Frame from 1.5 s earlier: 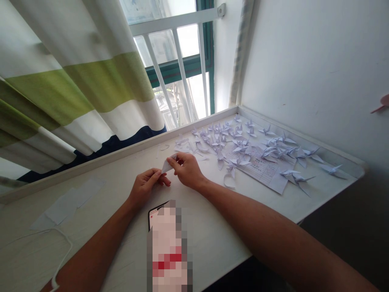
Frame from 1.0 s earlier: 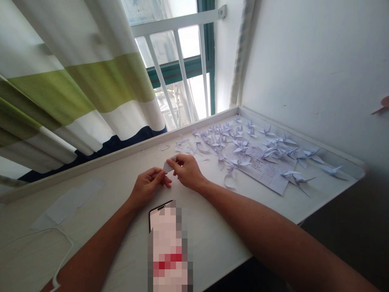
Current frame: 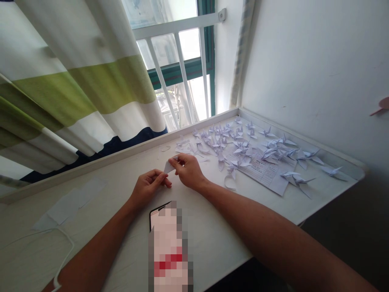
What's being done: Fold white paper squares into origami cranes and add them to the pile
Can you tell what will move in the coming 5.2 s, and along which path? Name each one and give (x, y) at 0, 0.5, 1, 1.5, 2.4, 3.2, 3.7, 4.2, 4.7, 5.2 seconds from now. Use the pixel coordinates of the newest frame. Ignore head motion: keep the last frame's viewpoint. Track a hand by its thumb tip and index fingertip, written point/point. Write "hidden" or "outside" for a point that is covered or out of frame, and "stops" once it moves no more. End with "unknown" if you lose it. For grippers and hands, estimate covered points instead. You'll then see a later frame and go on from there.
folded white paper: (169, 167) (169, 166) (168, 173) (168, 172) (166, 171) (167, 169) (167, 171) (166, 169) (165, 171) (165, 174)
right hand: (169, 159)/(170, 166) (169, 159)/(170, 165) (165, 169)/(165, 173) (163, 171)/(165, 174) (165, 167)/(165, 170) (165, 166)/(166, 170) (165, 168)/(165, 171) (164, 167)/(164, 171) (163, 167)/(165, 173) (162, 168)/(167, 177)

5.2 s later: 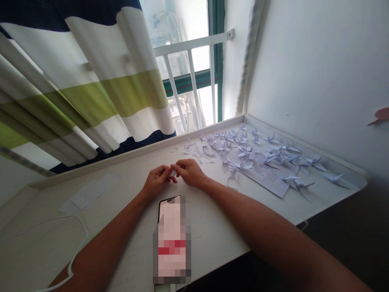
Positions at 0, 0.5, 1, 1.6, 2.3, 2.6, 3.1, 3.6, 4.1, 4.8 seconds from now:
folded white paper: (173, 171) (173, 170) (173, 170) (174, 170) (174, 170) (174, 170) (174, 167) (174, 163) (169, 163) (169, 167)
left hand: (173, 167)/(175, 173) (172, 167)/(174, 172) (172, 167)/(174, 172) (173, 168)/(174, 172) (174, 168)/(174, 172) (174, 167)/(175, 172) (172, 166)/(173, 171) (163, 162)/(169, 164) (168, 163)/(165, 157) (166, 164)/(162, 157)
right hand: (171, 165)/(175, 174) (172, 166)/(173, 172) (172, 166)/(173, 172) (173, 165)/(174, 171) (173, 165)/(175, 172) (173, 165)/(175, 172) (176, 161)/(176, 168) (177, 156)/(178, 163) (170, 167)/(173, 165) (170, 170)/(172, 168)

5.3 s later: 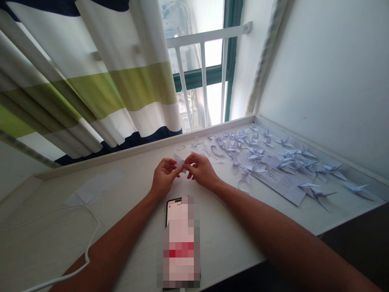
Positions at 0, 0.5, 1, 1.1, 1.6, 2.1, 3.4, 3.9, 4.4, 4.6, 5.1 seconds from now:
right hand: (183, 164)/(186, 165) (183, 167)/(181, 166) (182, 170)/(178, 164) (181, 170)/(178, 164) (181, 171)/(178, 163) (180, 171)/(179, 164) (181, 163)/(181, 162) (180, 168)/(180, 161) stops

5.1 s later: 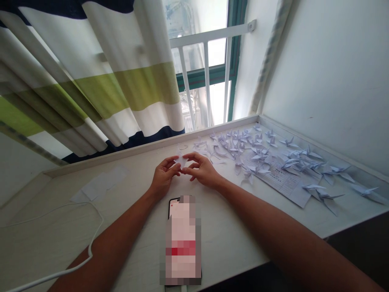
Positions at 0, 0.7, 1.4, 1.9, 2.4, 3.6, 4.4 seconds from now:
left hand: (181, 165)/(179, 157) (178, 164)/(180, 156) (180, 163)/(178, 157) (179, 162)/(177, 156) (176, 162)/(180, 157) (180, 167)/(181, 158) (184, 167)/(182, 167)
right hand: (182, 169)/(182, 158) (184, 164)/(183, 158) (185, 164)/(183, 161) (181, 170)/(179, 161) (184, 167)/(182, 164) (181, 168)/(182, 169) (185, 164)/(182, 162)

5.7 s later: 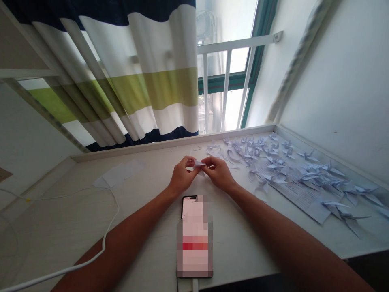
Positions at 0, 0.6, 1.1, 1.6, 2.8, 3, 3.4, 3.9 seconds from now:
left hand: (203, 166)/(197, 161) (200, 166)/(198, 165) (201, 166)/(202, 163) (202, 167)/(201, 161) (199, 165)/(197, 165) (200, 167)/(197, 165) (199, 166)/(193, 162) (195, 173)/(197, 173)
right hand: (202, 166)/(200, 164) (199, 166)/(199, 160) (204, 164)/(202, 165) (203, 165)/(200, 164) (198, 174)/(194, 172) (199, 172)/(195, 172) (201, 170)/(199, 171) (201, 172)/(200, 175)

